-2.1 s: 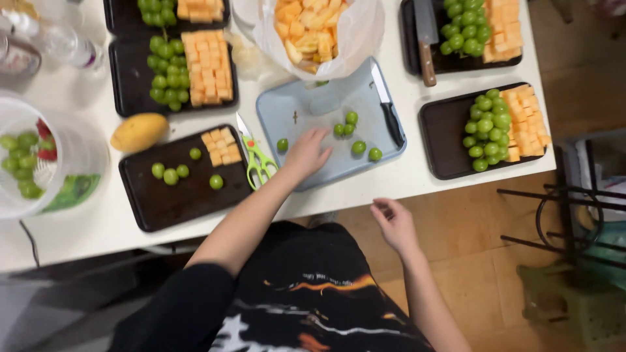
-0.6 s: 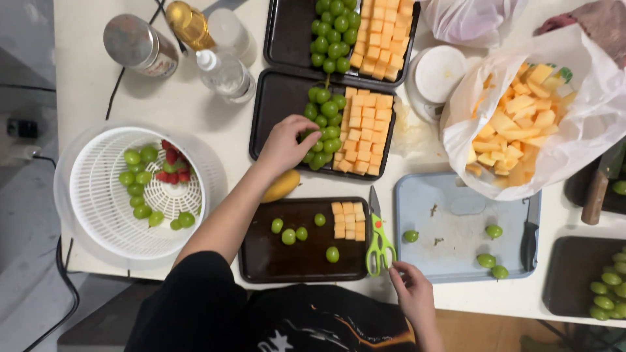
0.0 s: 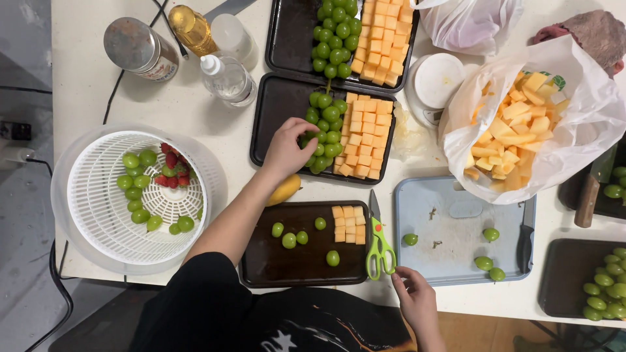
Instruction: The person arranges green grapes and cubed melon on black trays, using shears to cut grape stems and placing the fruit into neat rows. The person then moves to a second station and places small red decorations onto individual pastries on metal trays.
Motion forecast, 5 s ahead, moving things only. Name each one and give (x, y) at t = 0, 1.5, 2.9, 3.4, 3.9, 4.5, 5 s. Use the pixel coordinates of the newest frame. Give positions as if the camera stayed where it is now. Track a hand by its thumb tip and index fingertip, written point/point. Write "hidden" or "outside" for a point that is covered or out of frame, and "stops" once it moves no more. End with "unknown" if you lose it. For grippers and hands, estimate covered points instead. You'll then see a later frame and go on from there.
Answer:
green-handled kitchen shears: (378, 241) (378, 241) (378, 241) (376, 239) (382, 240) (415, 144) (369, 107)
loose green grape: (483, 263) (482, 264) (479, 251) stops
left hand: (316, 141)/(316, 131) (327, 90)/(320, 84) (321, 99)/(317, 94) (325, 93)/(319, 81) (331, 108)/(322, 91) (329, 117)/(324, 109) (333, 123)/(328, 113)
right hand: (394, 276)/(397, 270) (455, 266)/(478, 266) (502, 238)/(522, 235) (369, 258)/(376, 257) (370, 269)/(387, 263) (425, 182)/(439, 186) (383, 143)/(422, 154)

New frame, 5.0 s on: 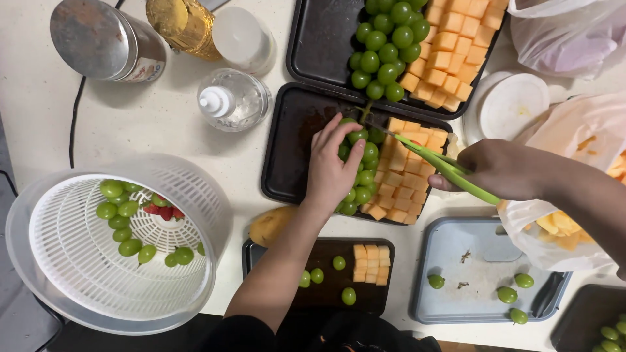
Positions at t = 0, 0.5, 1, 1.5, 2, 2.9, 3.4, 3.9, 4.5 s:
green-handled kitchen shears: (426, 156) (417, 150) (419, 152) (413, 153) (409, 149) (410, 145) (402, 142) (397, 140) (403, 138)
piece of grape stem: (366, 110) (366, 110) (366, 110) (366, 110) (366, 110) hidden hidden hidden (373, 90)
left hand: (363, 143)/(358, 128) (365, 144)/(361, 129) (366, 143)/(363, 128) (366, 144)/(363, 129) (365, 144)/(361, 128) (371, 104)/(365, 98) (373, 107)/(368, 108) (369, 103)/(363, 106) (371, 87)/(367, 88)
right hand: (426, 181)/(467, 191) (424, 170)/(465, 180) (411, 173)/(468, 189) (410, 180)/(458, 184) (401, 173)/(461, 186) (424, 180)/(453, 176) (406, 177)/(436, 167) (394, 176)/(433, 166) (402, 174)/(440, 166)

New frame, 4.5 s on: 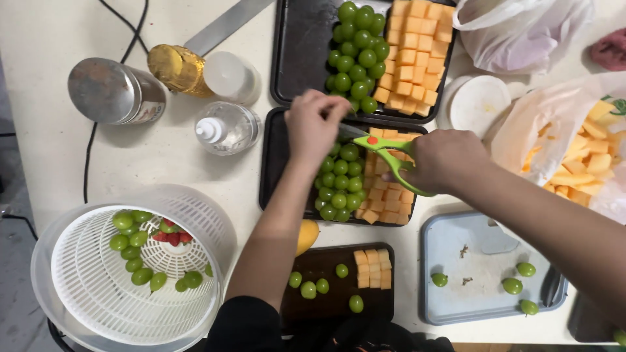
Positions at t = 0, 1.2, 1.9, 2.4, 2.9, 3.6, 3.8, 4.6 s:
green-handled kitchen shears: (383, 146) (427, 276) (409, 276) stops
piece of grape stem: (350, 108) (300, 131) (402, 293) (454, 311) hidden hidden hidden hidden
left hand: (349, 105)/(346, 107) (294, 122)/(295, 121) (395, 282)/(393, 274) (440, 315)/(442, 299) (328, 232)/(325, 219) (336, 133)/(326, 117) (337, 132)/(332, 121) (340, 152)/(338, 127)
right hand: (389, 179)/(423, 168) (426, 299)/(438, 296) (403, 302)/(407, 284) (458, 298)/(454, 290) (488, 185)/(490, 170) (344, 154)/(354, 143) (360, 156)/(368, 141) (354, 144)/(352, 127)

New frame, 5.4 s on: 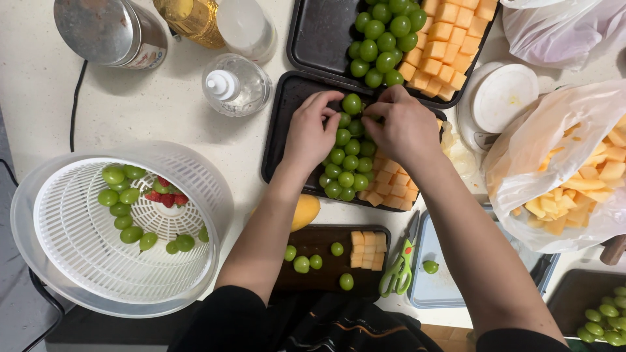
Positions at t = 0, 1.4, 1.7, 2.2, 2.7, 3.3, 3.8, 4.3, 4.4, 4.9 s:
bunch of green grapes: (348, 150) (351, 151) (353, 151) (352, 151) (354, 151) (350, 154) (347, 151) (343, 137) stops
single green grape: hidden hidden hidden hidden hidden hidden hidden (398, 193) (430, 214) hidden
left hand: (339, 115)/(342, 95) (362, 108)/(354, 92) (361, 110)/(361, 92) (361, 113)/(358, 91) (355, 133)/(346, 108) (341, 127)/(337, 108) (340, 122)/(337, 97) (395, 205)/(411, 178) (402, 240)/(419, 213) (315, 136)/(306, 116)
right hand: (368, 124)/(369, 116) (375, 122)/(376, 118) (388, 110)/(391, 100) (374, 119)/(377, 106) (381, 115)/(387, 103) (373, 128)/(373, 125) (369, 137)/(367, 130) (402, 200)/(401, 179) (435, 227)/(440, 208) (527, 185)/(536, 176)

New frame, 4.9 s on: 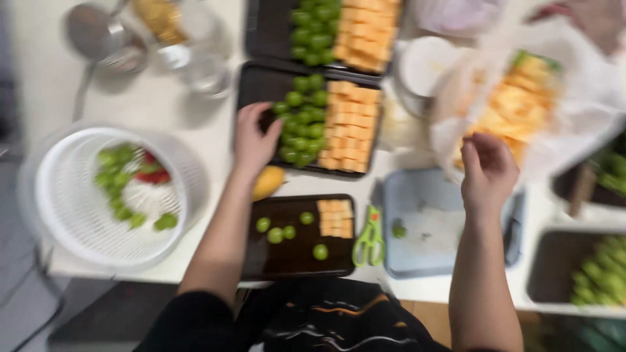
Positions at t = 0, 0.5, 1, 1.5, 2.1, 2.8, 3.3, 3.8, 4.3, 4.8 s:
bunch of green grapes: (303, 120) (308, 130) (309, 133) (309, 131) (310, 132) (305, 132) (306, 108) (308, 131) stops
single green grape: hidden hidden hidden hidden hidden (291, 98) (355, 152) hidden hidden hidden
left hand: (279, 121)/(269, 103) (306, 115)/(298, 100) (300, 116)/(298, 101) (296, 122)/(294, 103) (312, 111)/(306, 94) (289, 99)/(290, 87) (326, 156)/(326, 130) (304, 108)/(298, 92) (305, 109)/(301, 97) (306, 108)/(303, 97)
right hand: (467, 142)/(473, 134) (326, 97)/(320, 87) (328, 114)/(321, 110) (336, 115)/(328, 104) (336, 119)/(319, 107) (328, 120)/(317, 112) (362, 164)/(366, 148) (445, 139)/(453, 133) (335, 95)/(328, 84) (324, 99)/(322, 89)

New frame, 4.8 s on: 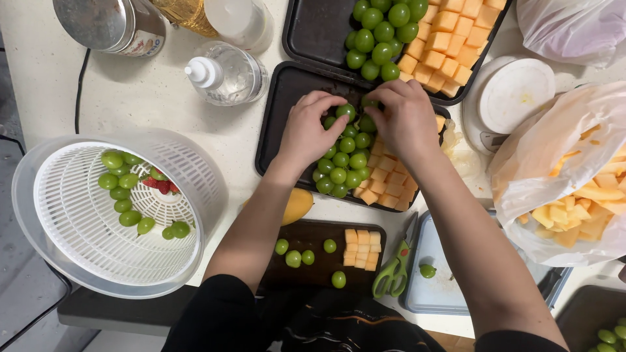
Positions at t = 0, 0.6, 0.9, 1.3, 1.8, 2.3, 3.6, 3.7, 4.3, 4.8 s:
bunch of green grapes: (345, 151) (346, 151) (344, 154) (344, 152) (344, 152) (344, 151) (343, 176) stops
large green grape: (293, 258) (293, 258) (293, 258) (293, 258) (293, 258) (293, 258) (302, 257) (310, 271) (408, 339) outside
left hand: (347, 117)/(345, 103) (346, 118)/(344, 105) (340, 114)/(342, 99) (338, 129)/(340, 113) (335, 124)/(335, 108) (341, 118)/(339, 100) (305, 256)/(298, 232) (306, 268)/(304, 244) (392, 337)/(394, 329) outside/(423, 351)
right hand: (370, 110)/(370, 98) (379, 113)/(382, 96) (364, 136)/(366, 118) (360, 134)/(358, 123) (376, 123)/(370, 113) (390, 126)/(382, 112) (393, 293)/(391, 282) (392, 294)/(388, 283) (408, 328)/(404, 302) (433, 340)/(425, 316)

